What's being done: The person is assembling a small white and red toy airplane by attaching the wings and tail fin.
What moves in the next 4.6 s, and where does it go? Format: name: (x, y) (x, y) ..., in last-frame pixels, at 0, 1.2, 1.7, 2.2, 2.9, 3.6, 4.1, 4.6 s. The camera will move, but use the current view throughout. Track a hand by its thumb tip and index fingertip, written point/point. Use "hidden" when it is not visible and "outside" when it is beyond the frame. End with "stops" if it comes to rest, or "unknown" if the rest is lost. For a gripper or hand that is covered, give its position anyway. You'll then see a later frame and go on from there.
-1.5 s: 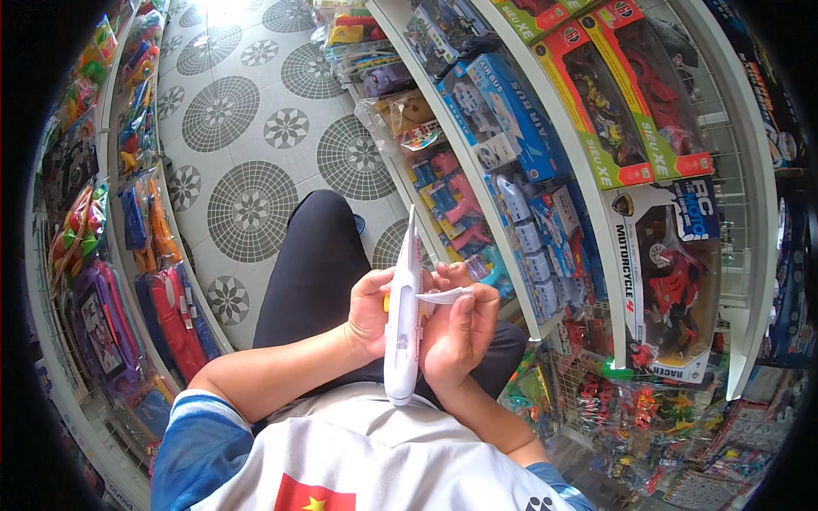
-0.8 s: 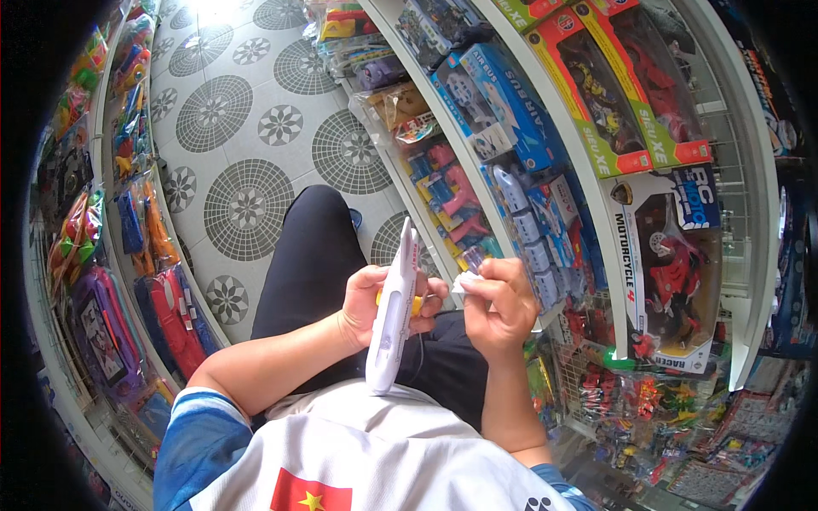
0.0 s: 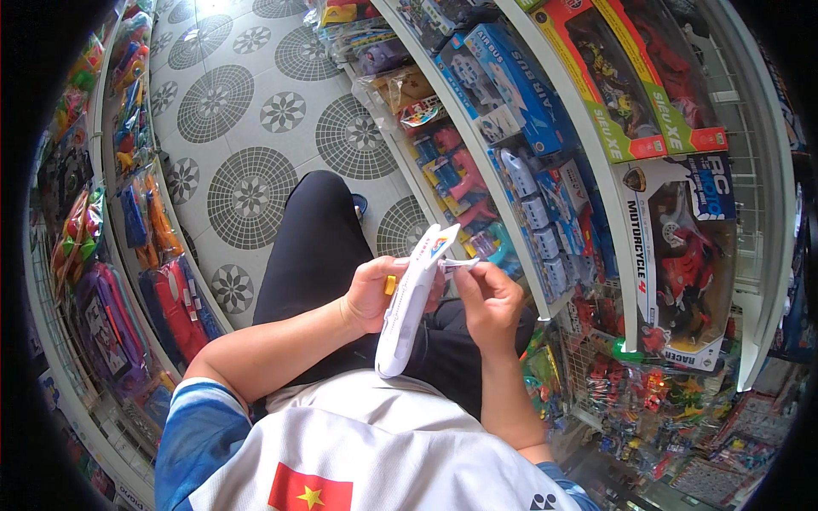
white toy airplane body with yellow wheels: (406, 310) (415, 324) (400, 319) (394, 317) stops
small white toy tail wing: (459, 263) (481, 286) (482, 285) (475, 285) (474, 288) (474, 290) (468, 287) (468, 284)
left hand: (401, 260)/(441, 268) (434, 284)/(456, 285) (420, 272)/(459, 292) (416, 270)/(457, 296) (414, 271)/(453, 298) (417, 272)/(458, 300) (417, 270)/(456, 304) (419, 273)/(455, 308)
right hand: (457, 274)/(457, 271) (485, 289)/(488, 290) (482, 287)/(486, 289) (478, 284)/(485, 268) (468, 290)/(479, 280) (470, 291)/(475, 283) (482, 283)/(476, 280) (488, 281)/(479, 289)

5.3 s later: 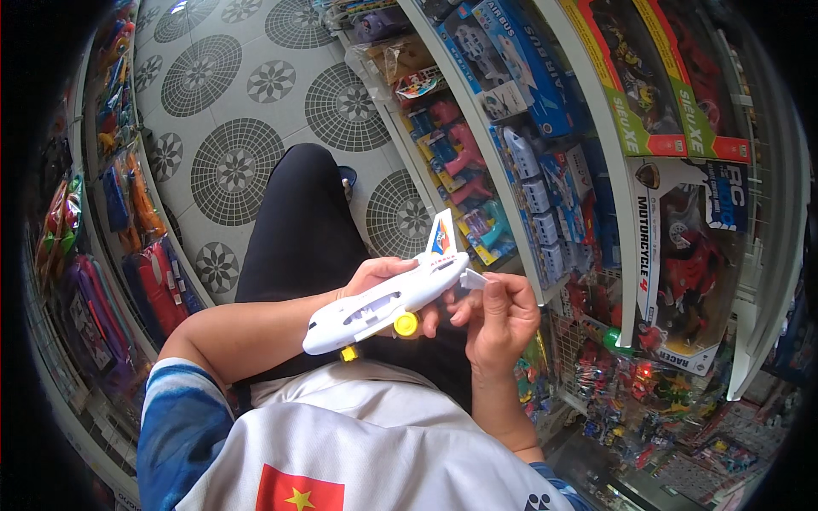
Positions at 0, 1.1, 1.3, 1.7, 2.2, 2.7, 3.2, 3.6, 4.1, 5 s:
small white toy tail wing: (473, 280) (460, 299) (460, 298) (459, 298) (461, 297) (466, 296) (464, 288) (460, 287) (461, 289) (466, 285)
right hand: (493, 281)/(485, 281) (471, 305)/(477, 301) (470, 304)/(477, 300) (471, 304)/(478, 299) (472, 303)/(480, 298) (477, 304)/(483, 297) (476, 292)/(476, 279) stops

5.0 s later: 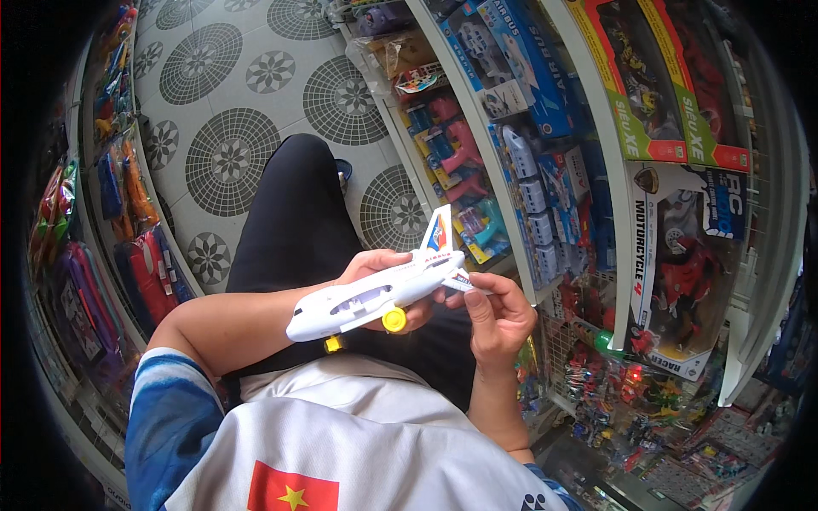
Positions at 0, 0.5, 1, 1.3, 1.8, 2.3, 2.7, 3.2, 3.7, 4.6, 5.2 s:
white toy airplane body with yellow wheels: (372, 298) (370, 300) (376, 307) (380, 313) (388, 316) stops
small white toy tail wing: (461, 282) (457, 285) (460, 288) (463, 293) (475, 294) (476, 293) (476, 292) (477, 291) (478, 283) (455, 289) (453, 291)
left hand: (406, 251)/(444, 295) (404, 253)/(442, 298) (400, 261)/(441, 296) (406, 276)/(448, 300) (410, 289)/(447, 294) (412, 286)/(446, 296) (412, 286)/(447, 293) (410, 272)/(445, 294) (410, 273)/(444, 296) (407, 273)/(440, 294) (415, 285)/(444, 298)
right hand: (469, 292)/(471, 275) (465, 295)/(467, 281) (469, 297)/(472, 283) (472, 301)/(476, 288) (476, 309)/(485, 290) (475, 303)/(482, 291) (489, 288)/(487, 289) (491, 286)/(487, 289) (494, 282)/(490, 283) (465, 299)/(470, 288) (466, 298)/(472, 285)

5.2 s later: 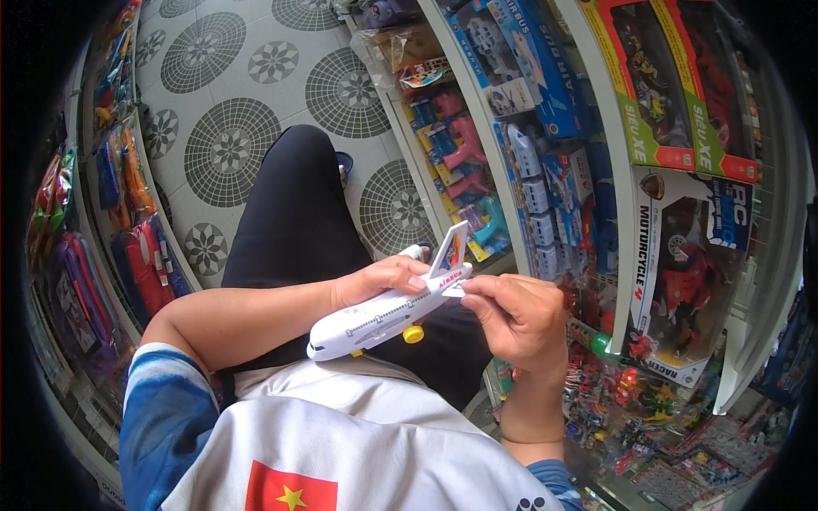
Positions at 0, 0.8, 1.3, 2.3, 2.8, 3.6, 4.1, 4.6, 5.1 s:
white toy airplane body with yellow wheels: (386, 316) (388, 324) (380, 325) (415, 305) (421, 307) (411, 304) (408, 296) stops
small white toy tail wing: (454, 291) (459, 302) (447, 308) (468, 313) (467, 317) (460, 306) (450, 301) (441, 301) (438, 303)
left hand: (415, 284)/(444, 297) (432, 305)/(449, 302) (441, 325)/(422, 303) (426, 319)/(427, 291) (420, 322)/(437, 287) (416, 318)/(432, 283) (414, 307)/(413, 290) (420, 309)/(415, 291) (421, 311)/(406, 296)
right hand: (467, 299)/(473, 286) (477, 301)/(470, 290) (467, 311)/(460, 298) (449, 310)/(448, 310) (447, 311)/(437, 309) (441, 302)/(433, 315) (451, 284)/(431, 307) (442, 291)/(436, 303) (438, 296)/(433, 306)

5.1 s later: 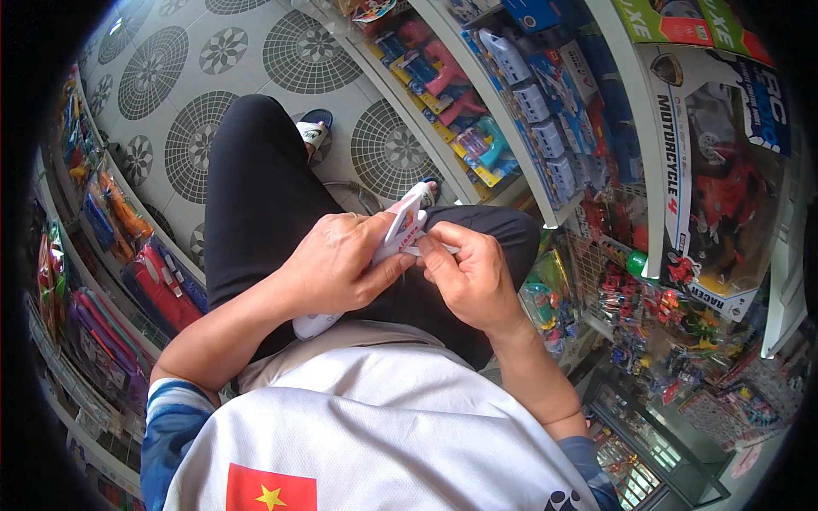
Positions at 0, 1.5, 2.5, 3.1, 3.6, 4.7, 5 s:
white toy airplane body with yellow wheels: (389, 245) (339, 308) (333, 338) (329, 342) (330, 339) (330, 350) (331, 348)
small white toy tail wing: (426, 249) (431, 265) (418, 322) (423, 319) (426, 318) (418, 327) (436, 323)
left hand: (406, 262)/(387, 247) (409, 290)/(419, 297) (394, 327)/(415, 340) (395, 328)/(403, 331) (390, 329)/(410, 335) (392, 339)/(403, 339) (394, 341)/(400, 314)
right hand: (422, 241)/(422, 253) (432, 268)/(437, 258) (433, 324)/(444, 315) (438, 333)/(438, 327) (444, 323)/(445, 311) (438, 326)/(442, 321) (458, 338)/(471, 292)

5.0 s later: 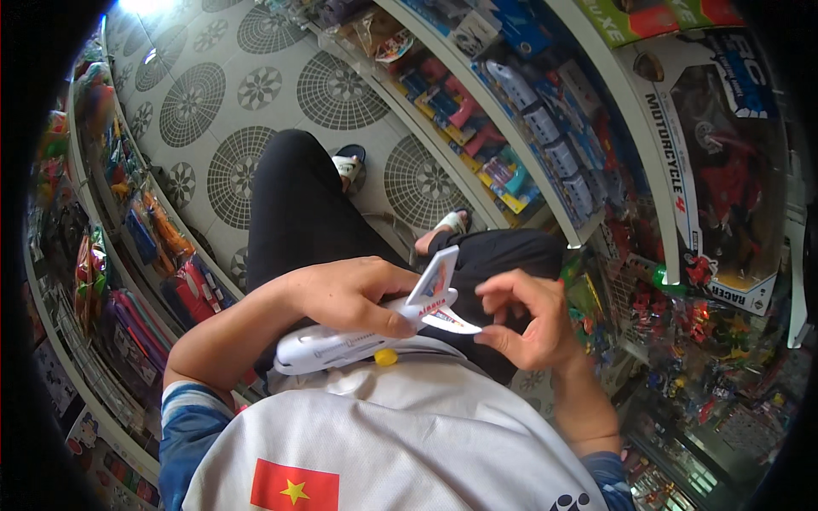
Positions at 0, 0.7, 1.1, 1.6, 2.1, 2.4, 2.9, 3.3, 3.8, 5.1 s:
white toy airplane body with yellow wheels: (355, 342) (372, 323) (439, 264) (452, 262) (451, 260) (463, 257) (473, 271) (394, 196) (394, 208) (382, 249)
small white toy tail wing: (452, 323) (467, 282) (476, 174) (443, 156) (427, 150) (416, 166) (356, 315) (379, 304) (350, 316) hidden
small white toy tail wing: hidden hidden hidden hidden hidden hidden hidden hidden (420, 235) (456, 291)
left hand: (411, 336)/(421, 317) (429, 319)/(444, 267) (455, 239)/(453, 216) (459, 235)/(450, 205) (448, 232)/(442, 204) (402, 260)/(427, 224) (478, 244)/(481, 285) (350, 153)/(437, 187) (344, 167)/(442, 203) (352, 230)/(411, 207)
right hand: (472, 337)/(484, 293) (453, 286)/(455, 287) (491, 266)/(468, 231) (464, 304)/(451, 247) (471, 308)/(459, 244) (488, 320)/(494, 239) (545, 283)/(489, 215) (484, 221)/(487, 217) (424, 251)/(438, 240) (456, 300)/(458, 276)

